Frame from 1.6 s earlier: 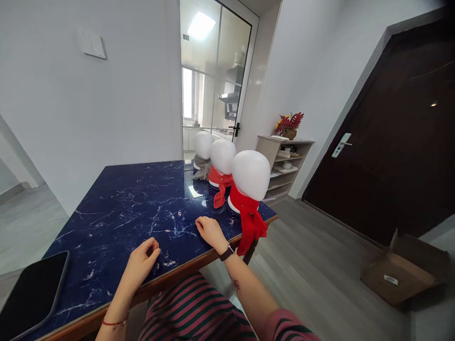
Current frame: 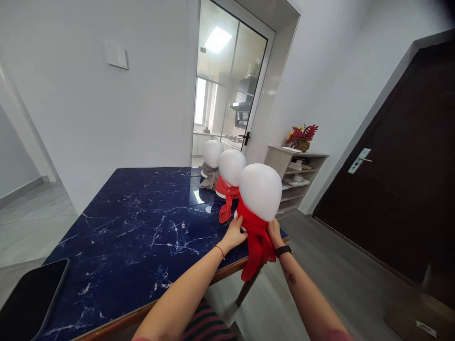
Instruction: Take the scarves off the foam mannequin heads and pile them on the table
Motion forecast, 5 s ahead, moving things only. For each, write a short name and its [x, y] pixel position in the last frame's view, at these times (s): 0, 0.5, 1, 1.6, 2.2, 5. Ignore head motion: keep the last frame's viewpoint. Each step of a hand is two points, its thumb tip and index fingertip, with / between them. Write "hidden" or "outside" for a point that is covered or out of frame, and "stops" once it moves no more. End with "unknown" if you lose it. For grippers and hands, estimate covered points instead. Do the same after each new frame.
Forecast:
white foam mannequin head: [259, 194] [201, 174] [168, 174] [166, 170] stops
bright red scarf: [256, 239] [193, 235] [167, 225] [166, 223] [167, 222] [208, 191]
left hand: [246, 234]/[248, 214] [184, 208]/[186, 193] [159, 203]/[163, 193] [158, 207]/[163, 202] [160, 209]/[163, 203] [166, 207]/[156, 196]
right hand: [267, 214]/[261, 215] [206, 204]/[211, 193] [175, 198]/[180, 187] [176, 209]/[170, 204] [174, 212]/[176, 210] [215, 181]/[213, 173]

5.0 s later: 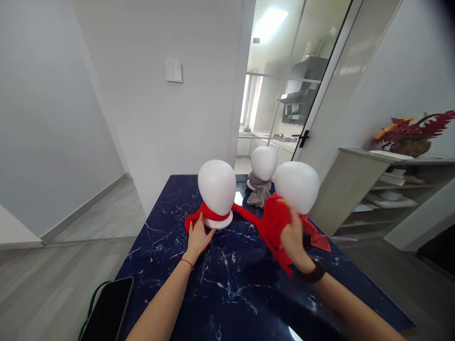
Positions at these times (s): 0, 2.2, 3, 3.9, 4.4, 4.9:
white foam mannequin head: [217, 191] [217, 191] [217, 191] [188, 173] [177, 167] [178, 171]
bright red scarf: [270, 225] [241, 179] [224, 224] [200, 203] stops
left hand: [215, 227]/[204, 211] [191, 219]/[192, 215] [214, 212]/[223, 211] unknown
right hand: [282, 213]/[277, 200] [241, 169]/[238, 167] [222, 216]/[220, 193] [235, 202]/[234, 204] [239, 245]/[235, 248] [238, 245]/[235, 248]

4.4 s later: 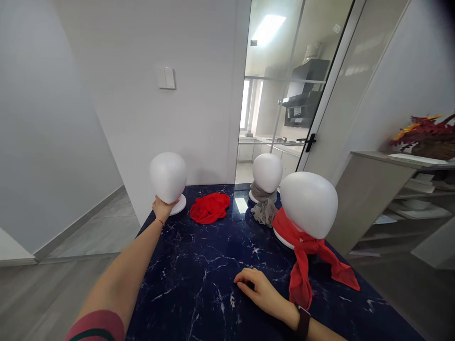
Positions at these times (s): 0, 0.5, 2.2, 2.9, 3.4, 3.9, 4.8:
white foam mannequin head: [307, 208] [307, 208] [224, 230] [218, 236] stops
coral red scarf: [306, 249] [306, 249] [227, 281] [221, 286] [220, 275] [220, 257] [218, 261]
left hand: [179, 201]/[163, 194] [177, 213]/[162, 205] [217, 279]/[209, 252] [209, 285]/[215, 276] [200, 279]/[199, 282] unknown
right hand: [239, 284]/[235, 286] [238, 282]/[235, 286] [236, 269]/[232, 268] [242, 285]/[231, 281] [250, 268]/[249, 266] [270, 249]/[269, 252] [261, 219]/[260, 217]

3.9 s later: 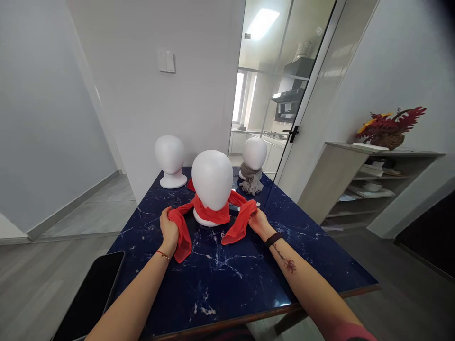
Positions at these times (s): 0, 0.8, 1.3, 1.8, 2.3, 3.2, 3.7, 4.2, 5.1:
coral red scarf: [213, 214] [211, 216] [190, 176] [251, 238] [242, 198] [171, 235] [173, 264] [187, 257] [164, 218]
right hand: [251, 204]/[250, 205] [245, 181]/[245, 180] [214, 137]/[206, 140] [283, 195]/[281, 190] [258, 197]/[253, 193] [186, 227]/[187, 217] [192, 258]/[190, 252] [189, 244]/[186, 247] [208, 209]/[219, 196]

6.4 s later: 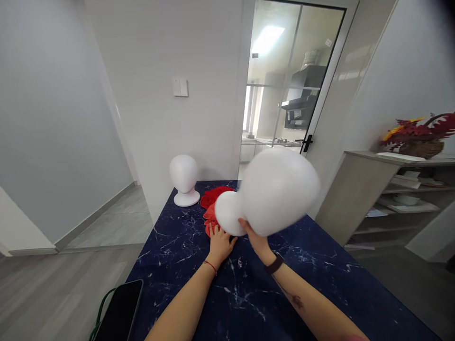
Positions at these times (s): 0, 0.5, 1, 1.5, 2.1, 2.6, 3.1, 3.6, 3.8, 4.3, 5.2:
white foam mannequin head: [272, 192] [217, 197] [174, 201] stops
white foam mannequin head: [267, 170] [267, 170] [267, 170] [267, 170] [267, 170] [269, 171] [278, 185] [277, 200] stops
coral red scarf: [211, 219] [220, 220] [230, 221] [216, 221] stops
gray scarf: [265, 196] [265, 196] [265, 196] [265, 196] [262, 196] [263, 197] [270, 218] [273, 238] [274, 240] [272, 254] [270, 244]

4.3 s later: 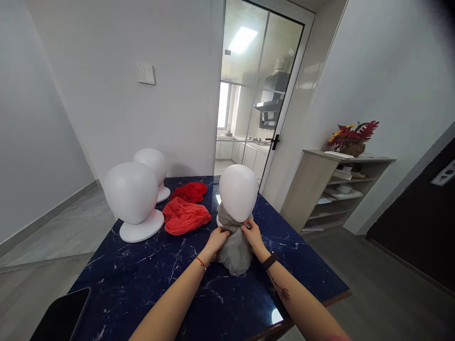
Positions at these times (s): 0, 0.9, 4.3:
gray scarf: [234, 243] [234, 234] [228, 234]
right hand: [242, 226]/[244, 226] [256, 222]/[259, 224] unknown

